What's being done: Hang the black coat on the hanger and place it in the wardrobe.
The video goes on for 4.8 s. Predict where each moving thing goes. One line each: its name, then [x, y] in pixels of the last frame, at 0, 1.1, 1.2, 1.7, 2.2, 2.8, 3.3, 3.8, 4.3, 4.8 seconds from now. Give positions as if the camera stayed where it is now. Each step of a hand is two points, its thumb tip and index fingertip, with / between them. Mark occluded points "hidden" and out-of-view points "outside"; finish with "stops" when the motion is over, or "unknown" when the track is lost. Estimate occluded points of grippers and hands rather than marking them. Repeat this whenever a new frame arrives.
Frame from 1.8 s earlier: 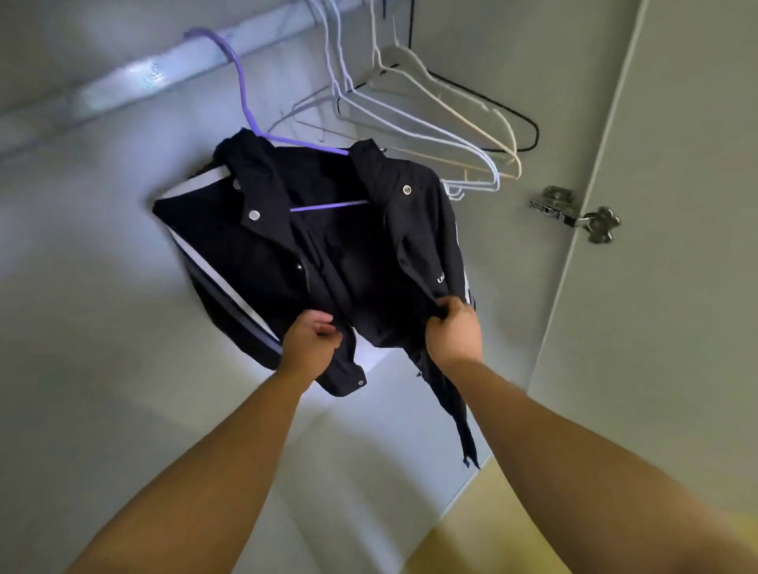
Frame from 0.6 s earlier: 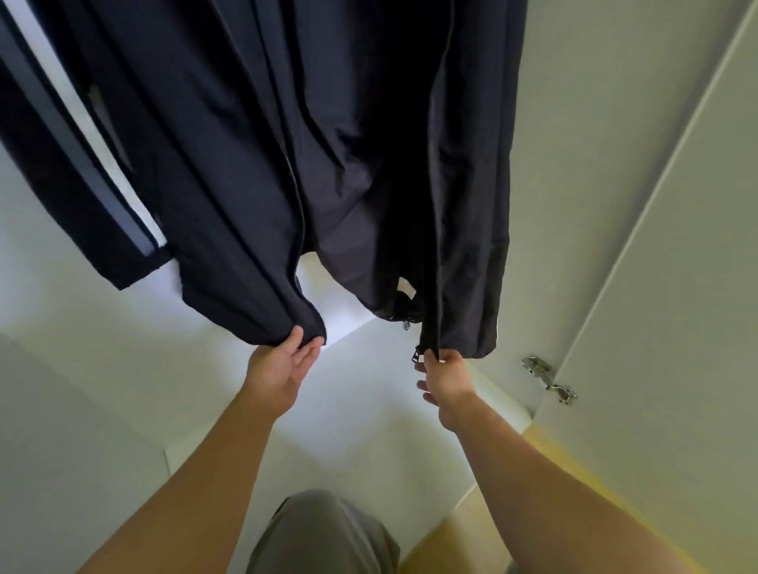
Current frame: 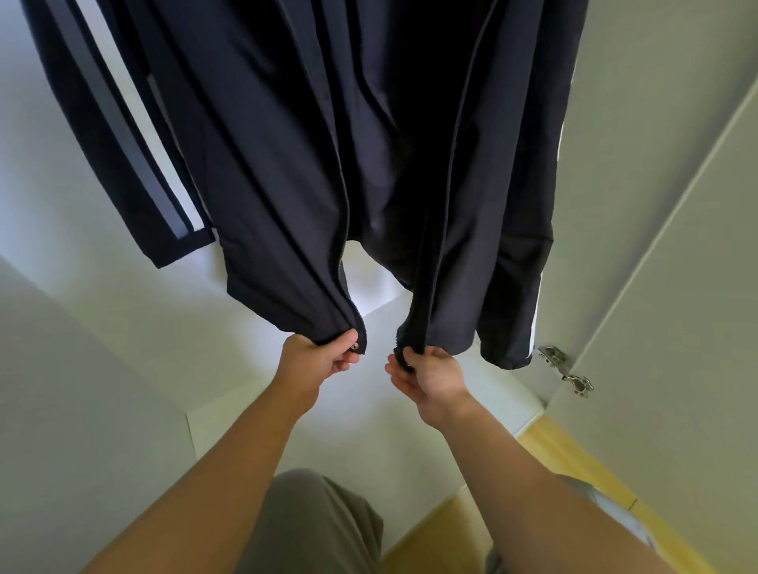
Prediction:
black jacket with striped sleeves: [349, 160] [356, 175] [354, 174] [354, 174] [352, 174] [351, 174] [359, 175] [358, 172] [350, 168] [359, 173]
left hand: [351, 335]/[349, 343] [348, 348]/[347, 353] [347, 346]/[346, 353] [346, 340]/[344, 349] [347, 337]/[339, 350] [346, 336]/[340, 349] [346, 345]/[336, 360] [340, 346]/[339, 347] [339, 341]/[340, 338] [338, 348]/[340, 353]
right hand: [404, 353]/[400, 352] [367, 375]/[368, 369] [367, 373]/[367, 368] [366, 365]/[368, 361] [364, 363]/[366, 360] [359, 363]/[361, 359] [356, 359]/[360, 356] [370, 349]/[378, 370] [343, 358]/[360, 353] [352, 358]/[351, 377]

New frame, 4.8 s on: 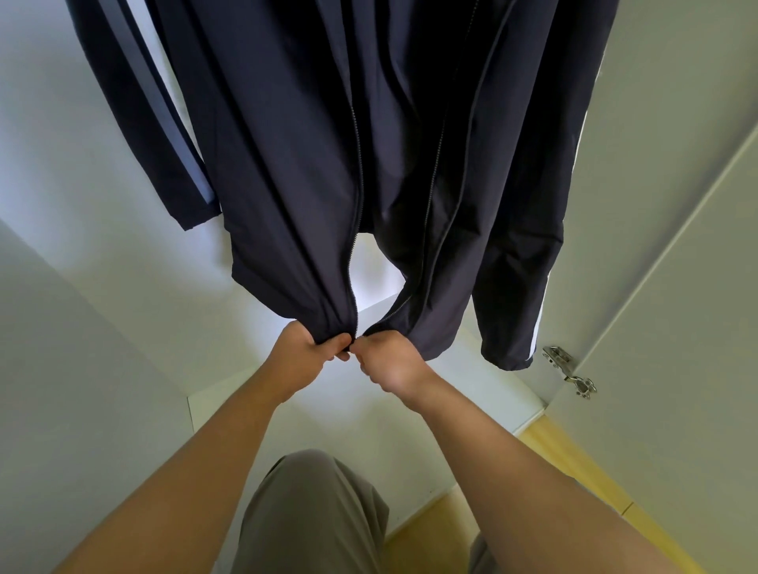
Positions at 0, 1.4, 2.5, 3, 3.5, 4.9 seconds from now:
black jacket with striped sleeves: [373, 160] [367, 91] [359, 32] [374, 7] [377, 1] outside
left hand: [343, 336]/[345, 342] [354, 275]/[336, 273] [338, 223]/[339, 213] [371, 134]/[359, 124] outside outside
right hand: [357, 347]/[355, 366] [358, 192]/[359, 208] [387, 68]/[392, 86] [387, 33]/[391, 48] outside unknown

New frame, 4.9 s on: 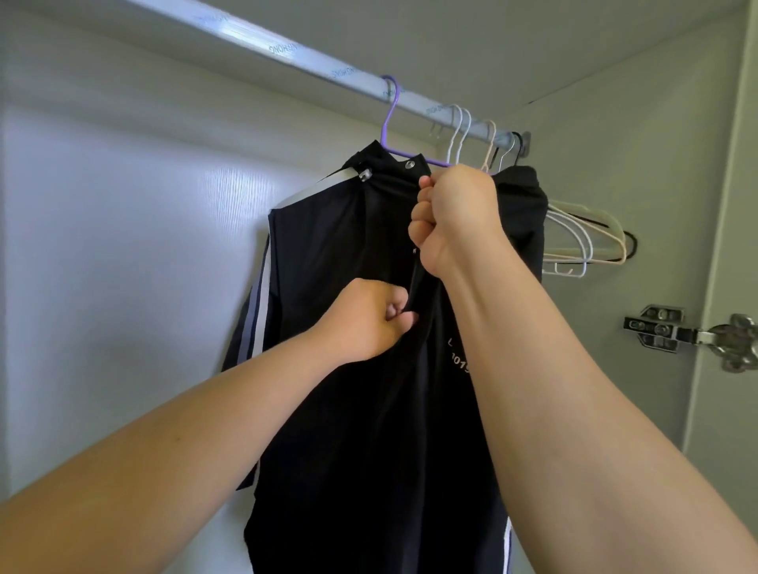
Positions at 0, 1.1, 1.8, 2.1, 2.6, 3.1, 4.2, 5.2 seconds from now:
black jacket with striped sleeves: [391, 373] [380, 356] [370, 334] [368, 331] [367, 332] [375, 320] [352, 329] [358, 330]
left hand: [412, 312]/[387, 323] [415, 231]/[386, 261] [347, 158]/[342, 168] [335, 140]/[332, 175] [326, 138]/[324, 167] [343, 136]/[338, 159] [300, 164]/[306, 166] [361, 180]/[369, 165]
right hand: [428, 198]/[421, 182] [449, 166]/[430, 196] [500, 199]/[486, 231] [499, 213]/[478, 227] [505, 155]/[502, 189] [489, 168]/[490, 167] [408, 161]/[416, 163] [394, 177]/[386, 153]

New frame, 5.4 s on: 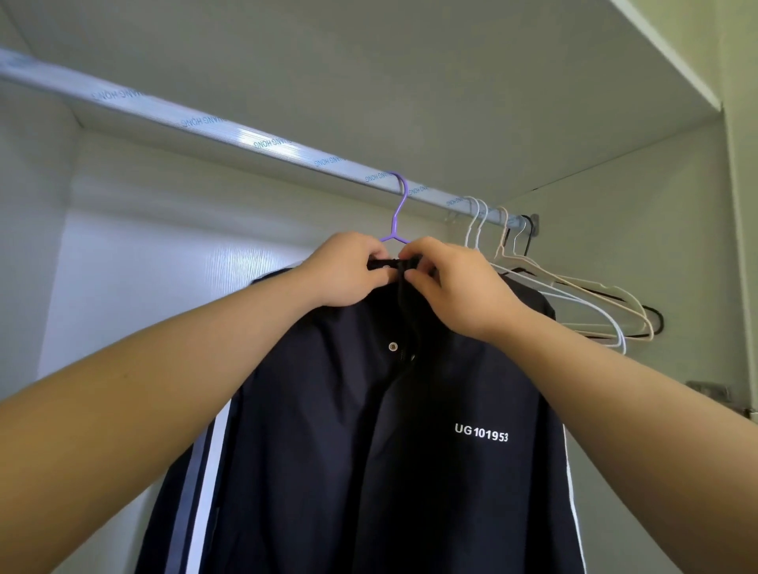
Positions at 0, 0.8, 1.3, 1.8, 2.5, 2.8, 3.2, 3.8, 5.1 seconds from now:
black jacket with striped sleeves: [385, 420] [385, 421] [386, 428] [384, 431] [388, 437] [386, 438] [381, 437] [392, 444] [391, 477]
left hand: [395, 270]/[386, 271] [386, 267]/[382, 269] [392, 266]/[393, 247] [402, 351]/[370, 339] [391, 362]/[387, 345] [389, 365]/[387, 348] [387, 364]/[386, 349] [385, 335]/[375, 361] outside
right hand: [410, 271]/[403, 257] [403, 274]/[418, 263] [388, 345]/[421, 362] [439, 340]/[434, 342] [409, 362]/[388, 364] [404, 351]/[399, 351] [411, 385]/[396, 347] [412, 392]/[394, 356] outside

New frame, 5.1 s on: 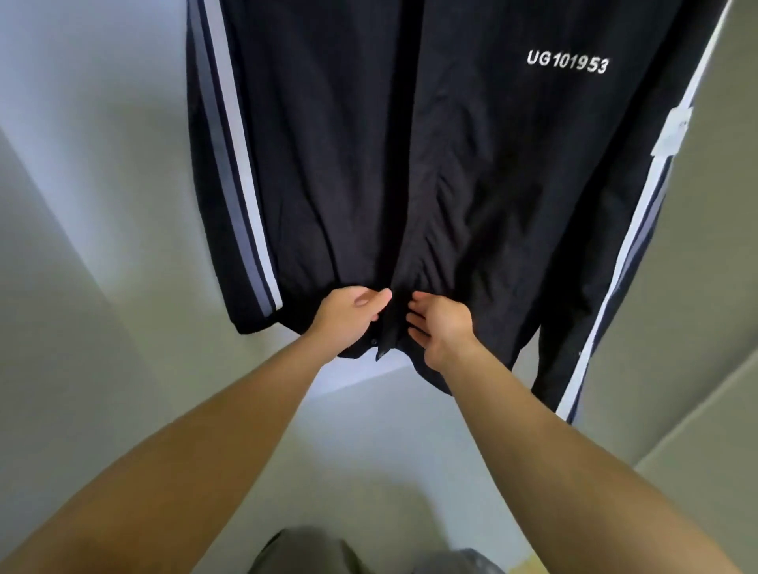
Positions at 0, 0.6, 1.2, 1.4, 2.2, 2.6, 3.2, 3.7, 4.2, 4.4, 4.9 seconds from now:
black jacket with striped sleeves: [426, 166] [417, 239] [436, 257] [436, 261] [414, 228] [418, 177] [439, 163] [466, 130] [477, 133] [480, 123] [467, 139]
left hand: [390, 293]/[384, 311] [354, 358]/[351, 373] [362, 391]/[357, 398] [359, 400]/[350, 409] [360, 399]/[347, 411] [354, 395]/[341, 411] [402, 122]/[389, 94] outside outside outside outside
right hand: [420, 310]/[410, 297] [389, 365]/[377, 365] [374, 403]/[366, 400] [367, 417]/[356, 412] [374, 421]/[372, 415] [405, 349]/[415, 382] outside outside outside outside outside

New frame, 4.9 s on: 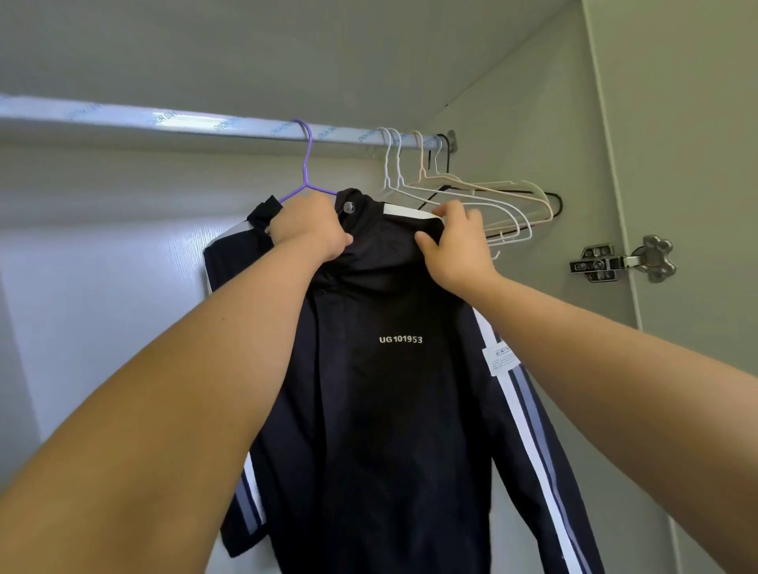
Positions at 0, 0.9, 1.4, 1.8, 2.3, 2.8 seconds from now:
black jacket with striped sleeves: [379, 385] [389, 381] [361, 373] [357, 362] [359, 347] [375, 345]
left hand: [349, 237]/[321, 230] [341, 193]/[311, 197] [222, 251]/[207, 249] [218, 260]/[202, 257] [205, 264]/[220, 266] [215, 283]/[229, 298]
right hand: [420, 233]/[436, 214] [448, 227]/[442, 180] [328, 248]/[314, 211] [334, 243]/[337, 200] [290, 236]/[302, 227] [296, 233]/[310, 226]

